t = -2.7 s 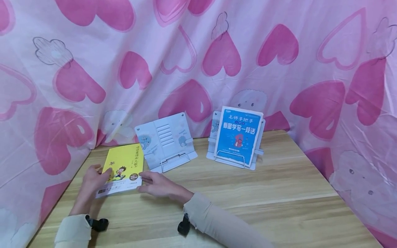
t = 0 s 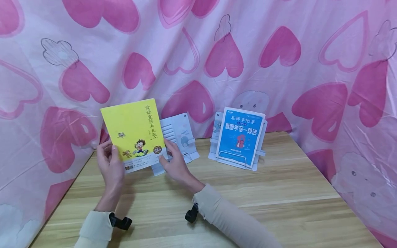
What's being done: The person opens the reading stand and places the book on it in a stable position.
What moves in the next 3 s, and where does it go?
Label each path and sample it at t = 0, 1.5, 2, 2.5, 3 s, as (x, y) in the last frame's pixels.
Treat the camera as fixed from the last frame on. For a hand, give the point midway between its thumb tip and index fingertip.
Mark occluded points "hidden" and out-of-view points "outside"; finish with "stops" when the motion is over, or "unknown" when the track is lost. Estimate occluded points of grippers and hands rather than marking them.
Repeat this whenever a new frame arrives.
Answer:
yellow book: (135, 137) (164, 123) (164, 128) (164, 138) (163, 139)
left hand: (112, 144) (145, 134) (146, 140) (147, 147) (146, 148)
right hand: (160, 147) (186, 132) (186, 137) (186, 142) (184, 142)

